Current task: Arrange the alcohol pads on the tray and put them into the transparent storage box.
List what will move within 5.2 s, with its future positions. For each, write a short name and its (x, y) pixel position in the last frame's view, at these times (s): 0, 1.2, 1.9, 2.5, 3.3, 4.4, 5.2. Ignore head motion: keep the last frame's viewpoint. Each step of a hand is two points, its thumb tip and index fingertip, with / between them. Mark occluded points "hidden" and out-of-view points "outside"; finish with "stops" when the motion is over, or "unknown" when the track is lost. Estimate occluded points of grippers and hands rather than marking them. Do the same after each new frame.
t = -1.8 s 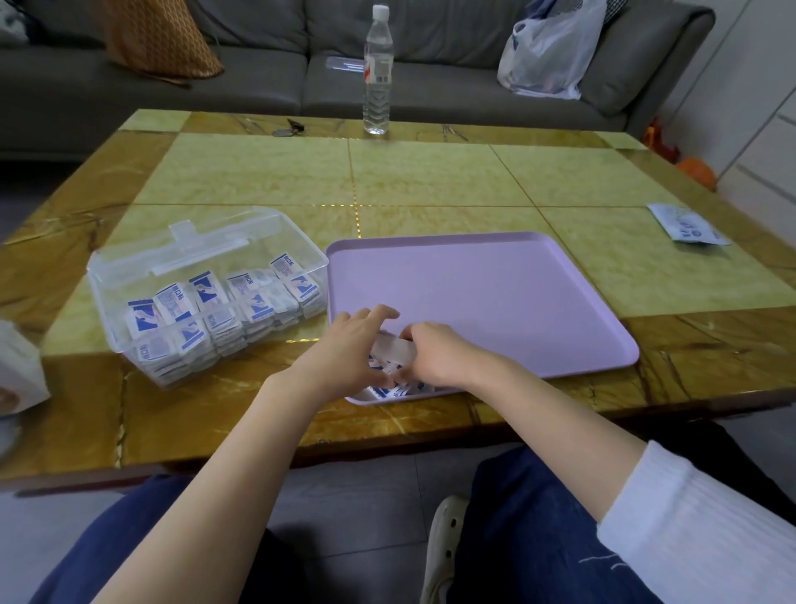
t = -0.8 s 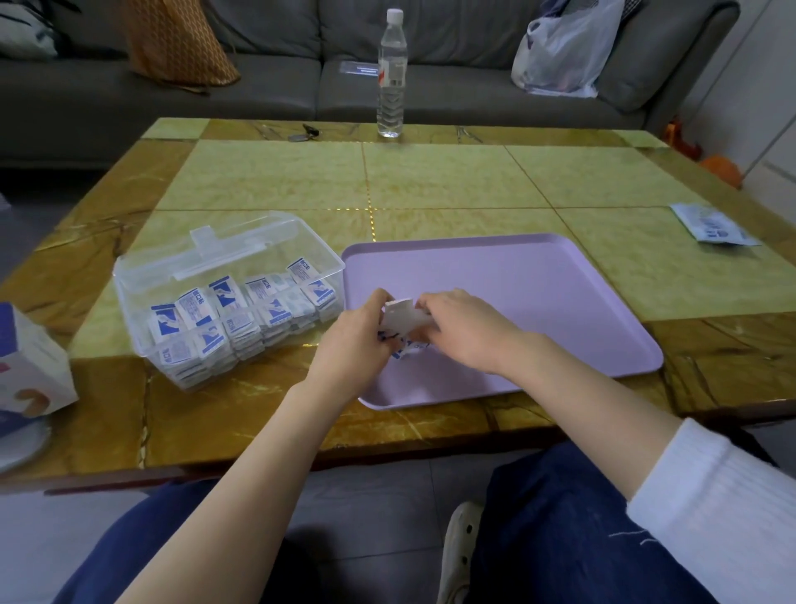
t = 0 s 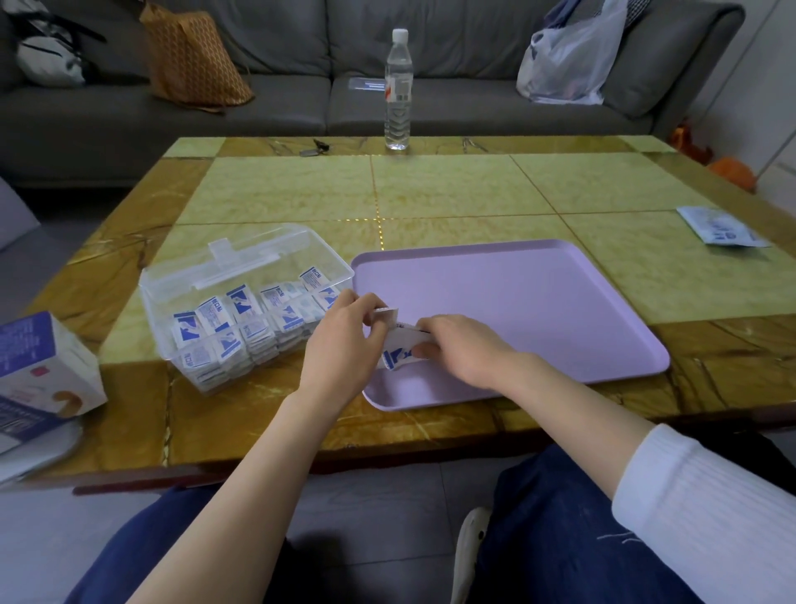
stack of white and blue alcohol pads: (397, 339) (413, 339) (416, 340) (421, 345) (417, 352) (126, 287) (144, 328)
left hand: (382, 310)/(387, 313) (397, 328)/(401, 287) (385, 336)/(394, 322) (414, 329)/(407, 304) (395, 358)/(404, 343) (135, 281)/(157, 301) (148, 325)/(158, 334)
right hand: (412, 345)/(416, 346) (430, 333)/(425, 331) (444, 338)/(424, 325) (430, 338)/(415, 336) (448, 360)/(418, 342) (265, 291)/(254, 290) (212, 314)/(232, 316)

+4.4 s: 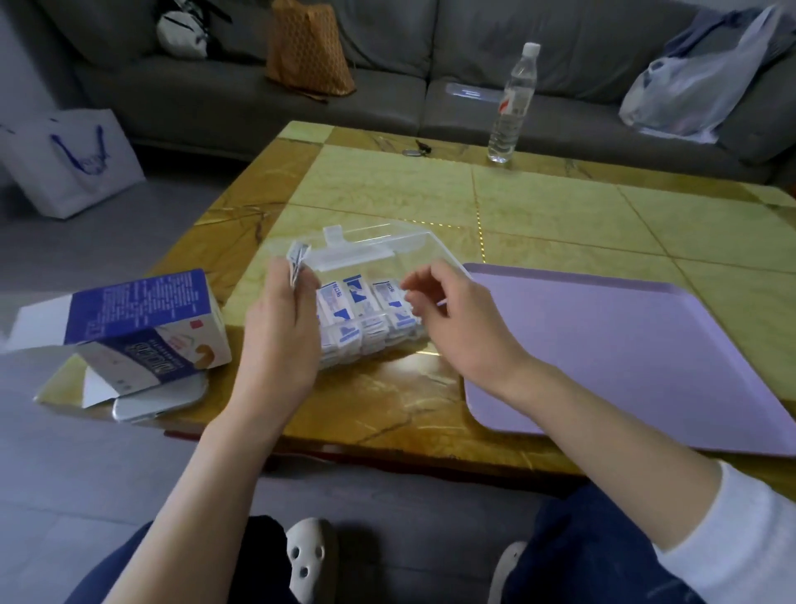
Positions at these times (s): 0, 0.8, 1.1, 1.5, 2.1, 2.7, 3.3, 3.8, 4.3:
stack of white and blue alcohol pads: (297, 264) (283, 301) (283, 298) (286, 297) (252, 256) (339, 282) (460, 356) (461, 354) (421, 287)
left hand: (307, 260)/(317, 281) (289, 300)/(292, 309) (288, 301)/(290, 306) (291, 300)/(291, 305) (265, 252)/(285, 272) (348, 259)/(374, 281) (439, 354)/(431, 360) (452, 346)/(447, 339) (417, 269)/(411, 274)
right hand: (408, 289)/(400, 287) (330, 298)/(347, 303) (362, 278)/(358, 287) (366, 283)/(372, 290) (336, 258)/(327, 255) (359, 302)/(333, 285) (492, 348)/(470, 339) (470, 359)/(460, 356) (433, 294)/(430, 296)

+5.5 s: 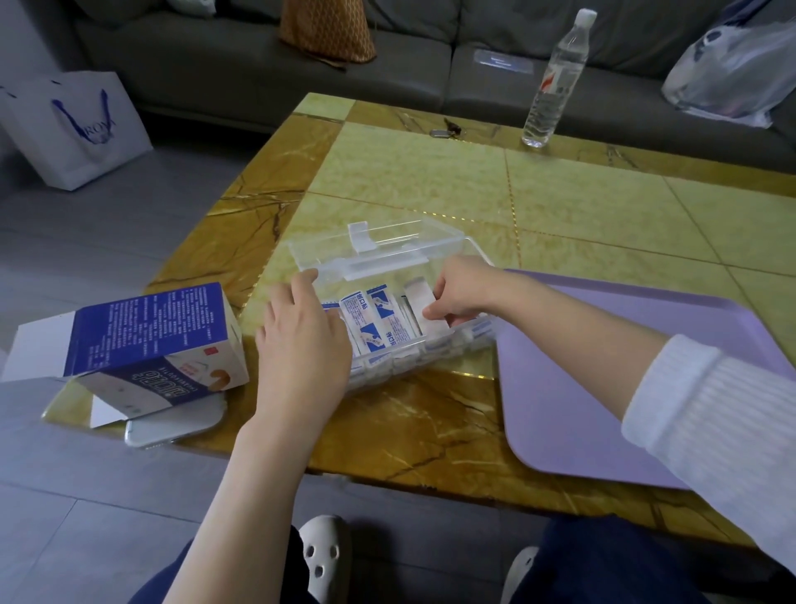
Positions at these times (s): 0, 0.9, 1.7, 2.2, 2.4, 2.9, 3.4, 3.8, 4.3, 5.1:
left hand: (327, 305)/(310, 259) (344, 300)/(317, 261) (352, 297)/(325, 263) (352, 297)/(325, 264) (353, 296)/(326, 262) (350, 293)/(326, 258) (350, 294)/(326, 258) (350, 293)/(326, 257) (334, 295)/(322, 258) (329, 305)/(323, 258)
right hand: (422, 308)/(445, 309) (439, 285)/(455, 297) (441, 295)/(440, 302) (445, 320)/(469, 320) (454, 322)/(456, 316) (444, 302)/(445, 306) (454, 301)/(456, 312) (416, 273)/(427, 305) (399, 264)/(403, 296) (349, 301)/(363, 284)

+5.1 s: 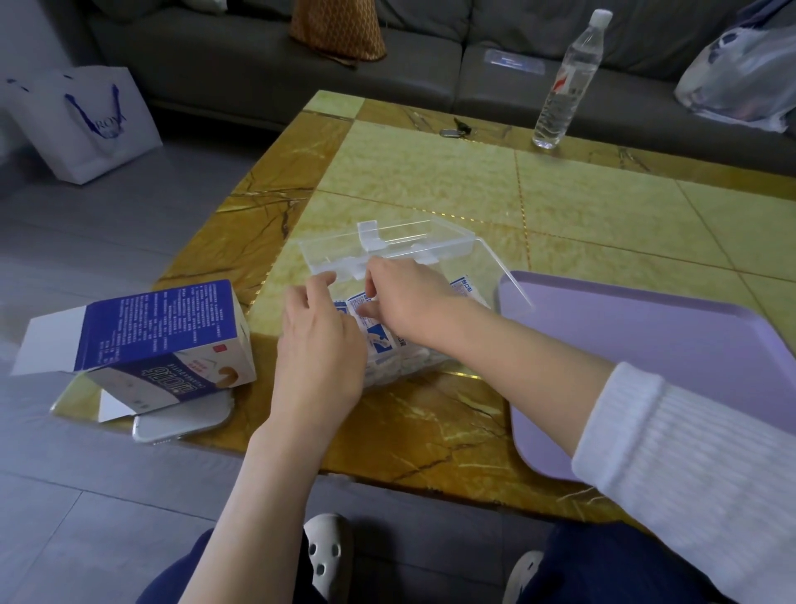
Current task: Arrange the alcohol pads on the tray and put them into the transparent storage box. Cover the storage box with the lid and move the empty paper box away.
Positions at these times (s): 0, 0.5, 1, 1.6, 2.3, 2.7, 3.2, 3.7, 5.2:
transparent storage box with hinged lid: (404, 306) (404, 306) (397, 311) (408, 295) (427, 317) (423, 316) (430, 326) stops
blue and white paper box: (164, 345) (164, 345) (164, 345) (164, 345) (164, 345) (164, 345) (158, 351) (185, 354) (727, 424)
left hand: (339, 305)/(333, 257) (338, 302)/(328, 256) (324, 257)/(301, 246) (324, 242)/(300, 207) (384, 355)/(389, 299) (382, 355)/(389, 295) (127, 387)/(82, 287) (132, 372)/(117, 304) (791, 443)/(773, 327)
right hand: (358, 301)/(371, 284) (414, 261)/(410, 273) (431, 275)/(426, 292) (445, 334)/(452, 330) (471, 334)/(462, 277) (435, 344)/(434, 264) (367, 358)/(345, 292) (380, 354)/(343, 288) (754, 489)/outside

